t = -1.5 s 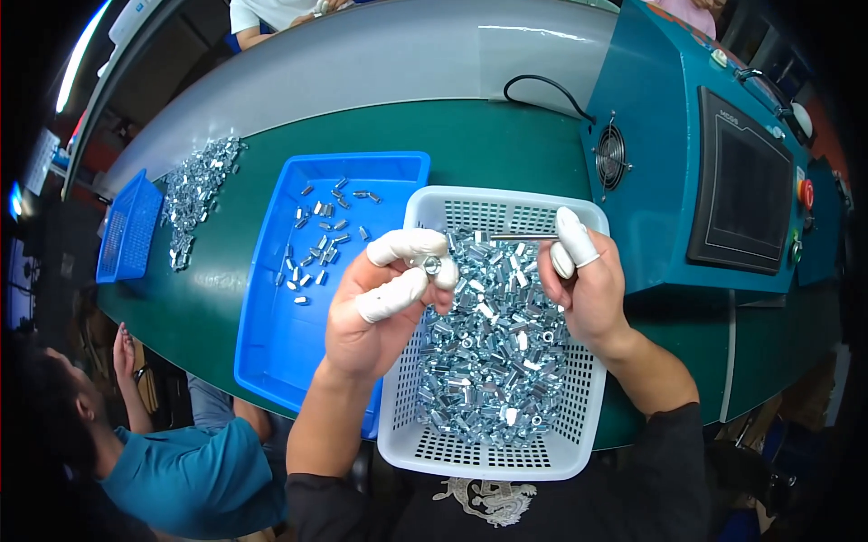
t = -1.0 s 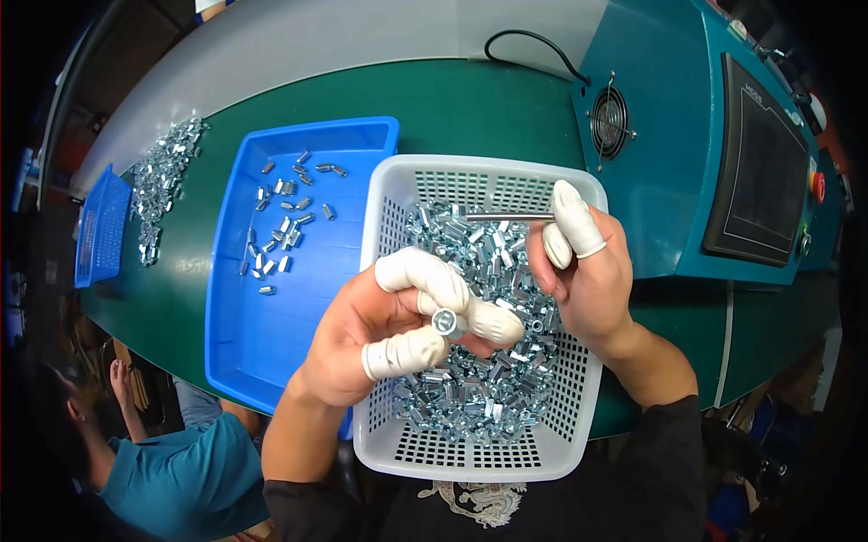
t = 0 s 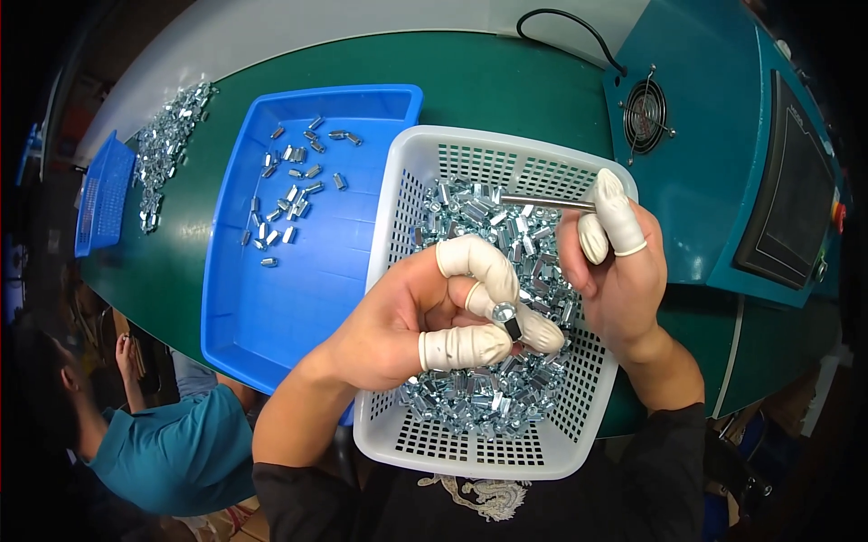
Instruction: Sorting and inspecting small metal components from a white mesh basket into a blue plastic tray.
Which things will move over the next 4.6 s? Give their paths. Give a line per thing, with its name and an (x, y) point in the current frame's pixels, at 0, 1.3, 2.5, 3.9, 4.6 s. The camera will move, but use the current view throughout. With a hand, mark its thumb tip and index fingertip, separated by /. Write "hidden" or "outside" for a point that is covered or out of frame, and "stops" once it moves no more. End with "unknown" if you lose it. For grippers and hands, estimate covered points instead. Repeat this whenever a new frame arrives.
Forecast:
steel gauge rod: (549, 202) (590, 172) (514, 199) (525, 234) (568, 187)
silver hex coupling nut: hidden hidden (453, 198) (494, 241) (331, 210)
left hand: (503, 346)/(501, 300) (496, 311)/(496, 298) (451, 229)/(450, 190) (513, 253)/(497, 242) (467, 254)/(450, 241)
right hand: (614, 181)/(573, 242) (640, 166)/(592, 196) (581, 183)/(555, 243) (566, 208)/(546, 247) (621, 176)/(580, 207)

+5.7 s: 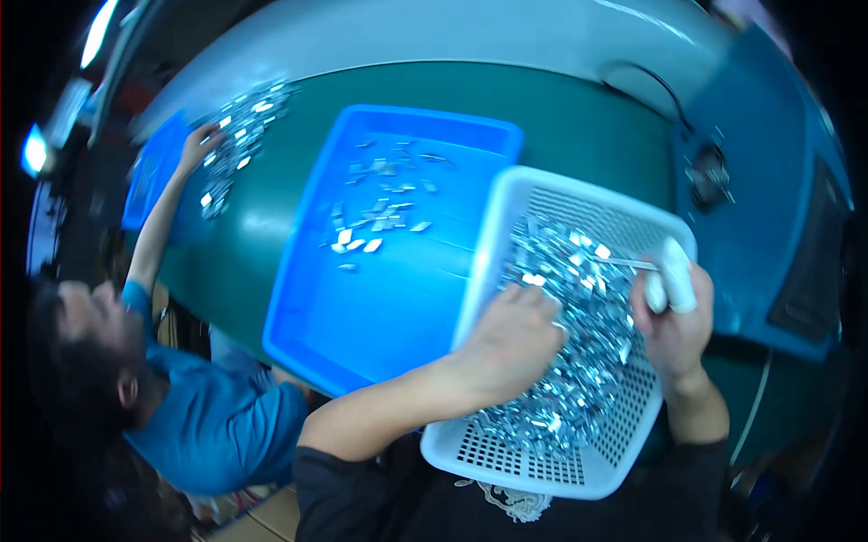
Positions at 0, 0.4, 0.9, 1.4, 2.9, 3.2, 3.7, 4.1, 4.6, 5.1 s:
steel gauge rod: (629, 263) (633, 255) (620, 260) (631, 269) (619, 273) (616, 290) (575, 304) (603, 298) (640, 263) (630, 274)
silver hex coupling nut: hidden (579, 311) (539, 256) (560, 284) (570, 274) (605, 288) (555, 299) (550, 290) hidden hidden
left hand: (540, 350)/(545, 345) (576, 325)/(575, 299) (542, 266)/(542, 241) (545, 278)/(572, 266) (596, 286)/(593, 269) (597, 304)/(602, 286) (554, 279)/(565, 322) (548, 297)/(553, 286) (522, 265)/(525, 231) (537, 284)/(534, 270)
right hand: (676, 253)/(640, 266) (684, 249)/(654, 305) (673, 252)/(647, 303) (686, 265)/(650, 295) (659, 268)/(633, 280) (633, 283)/(615, 308) (595, 307)/(586, 316) (645, 290)/(625, 329) (686, 269)/(650, 296) (684, 276)/(648, 280)

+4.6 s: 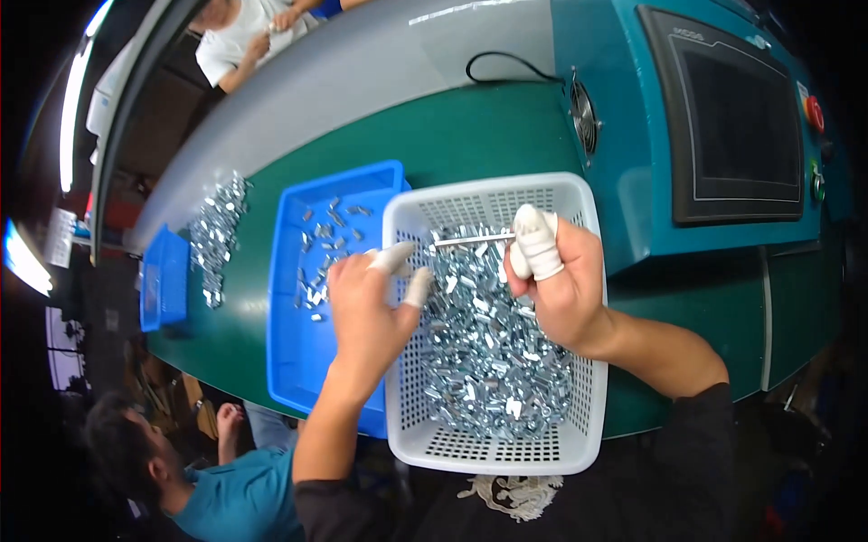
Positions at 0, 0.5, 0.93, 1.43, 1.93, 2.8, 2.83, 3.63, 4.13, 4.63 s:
steel gauge rod: (476, 240) (478, 253) (483, 254) (477, 267) (501, 243) (489, 259) (489, 261) (463, 279) (496, 230) (472, 239)
left hand: (423, 277)/(411, 250) (455, 287)/(451, 277) (465, 283)/(461, 267) (468, 285)/(463, 256) (469, 278)/(473, 257) (459, 277)/(462, 271) (465, 283)/(466, 274) (461, 283)/(453, 278) (485, 291)/(471, 271) (476, 305)/(471, 292)
right hand: (525, 224)/(513, 263) (525, 232)/(507, 250) (524, 232)/(510, 256) (514, 236)/(513, 271) (535, 224)/(526, 251) (504, 236)/(503, 265) (499, 244)/(501, 274) (489, 252)/(502, 294) (534, 212)/(517, 244) (517, 220)/(501, 242)

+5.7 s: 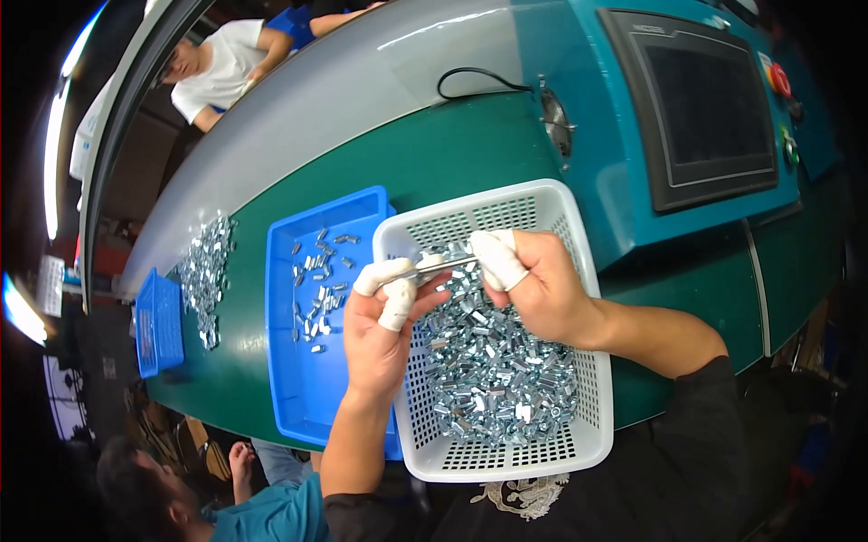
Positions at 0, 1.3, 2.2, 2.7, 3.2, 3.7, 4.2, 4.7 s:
steel gauge rod: (443, 266) (458, 287) (475, 267) (454, 270) (460, 263) (456, 277) (462, 288) (475, 281)
silver hex coupling nut: (408, 276) (454, 288) hidden hidden hidden hidden hidden hidden
silver hex coupling nut: hidden hidden hidden hidden (428, 282) (439, 284) (466, 283) (454, 296)
left hand: (412, 287)/(414, 263) (457, 302)/(453, 291) (488, 342)/(485, 332) (498, 345)/(493, 333) (433, 302)/(423, 282) (439, 300)/(436, 279) (466, 296)/(466, 279) (462, 300)/(456, 284)
right hand: (484, 248)/(496, 288) (478, 267)/(497, 307) (508, 232)/(499, 271) (489, 237)/(499, 282) (499, 229)/(505, 281) (476, 250)/(493, 294) (487, 259)/(504, 296) (492, 247)/(514, 291)

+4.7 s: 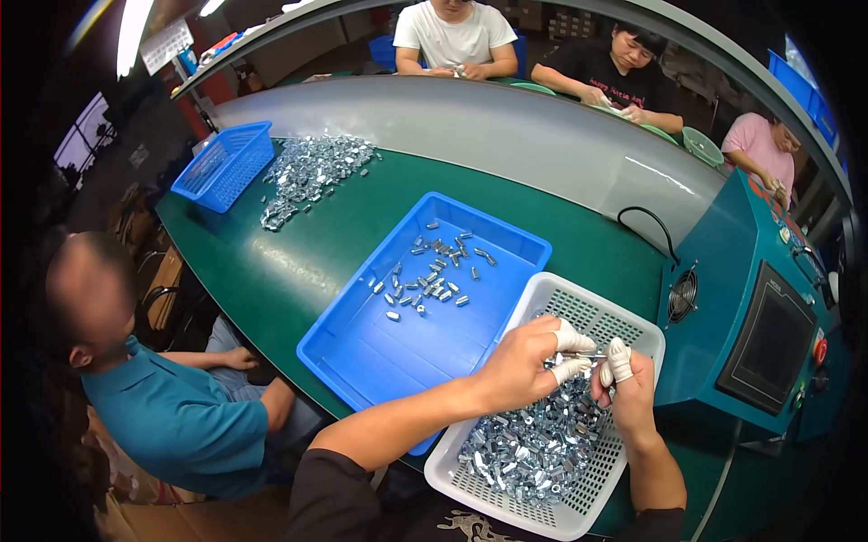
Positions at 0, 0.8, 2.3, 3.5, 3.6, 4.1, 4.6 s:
steel gauge rod: (590, 355) (600, 334) (569, 358) (604, 340) (601, 339) (598, 337) (585, 348)
left hand: (580, 361)/(585, 348) (516, 345)/(527, 329) (577, 370)/(583, 341) (541, 398)/(544, 382) (537, 391)/(542, 380) (555, 348)/(558, 328) (567, 357)/(580, 338)
right hand: (619, 341)/(607, 378) (635, 330)/(616, 368) (598, 355)/(588, 381) (641, 333)/(616, 361) (638, 331)/(616, 362) (632, 333)/(616, 368) (612, 340)/(598, 369)

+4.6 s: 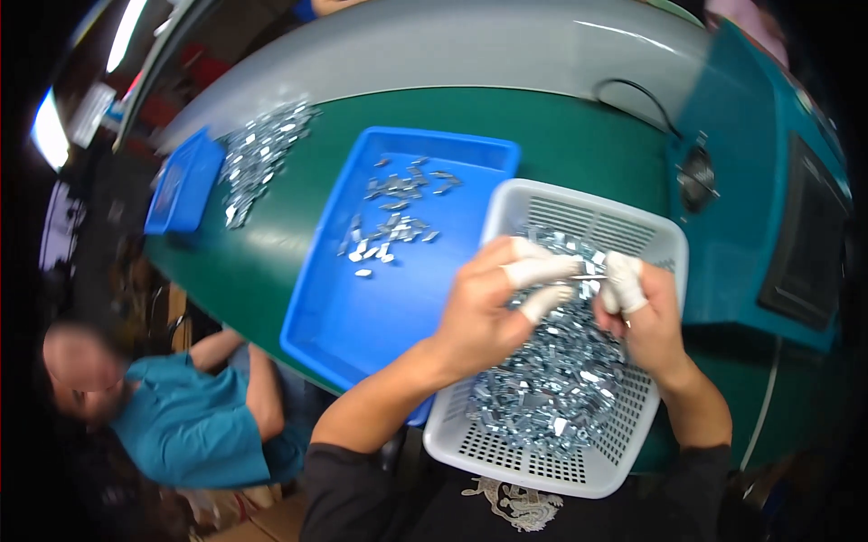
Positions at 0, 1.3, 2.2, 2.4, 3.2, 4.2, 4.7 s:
steel gauge rod: (585, 276) (629, 251) (590, 260) (583, 270) (586, 286) (599, 266) (588, 264)
silver hex coupling nut: hidden hidden (543, 257) (548, 266) (571, 285) hidden hidden
left hand: (562, 293)/(573, 267) (546, 280)/(538, 267) (542, 279)/(544, 244) (549, 284)/(547, 252) (570, 293)/(572, 282) (541, 326)/(537, 309) (521, 323)/(523, 308)
right hand: (617, 262)/(606, 301) (668, 242)/(640, 263) (639, 248)/(620, 296) (635, 256)/(617, 304) (609, 277)/(601, 319) (648, 252)/(628, 299) (636, 251)/(622, 300)

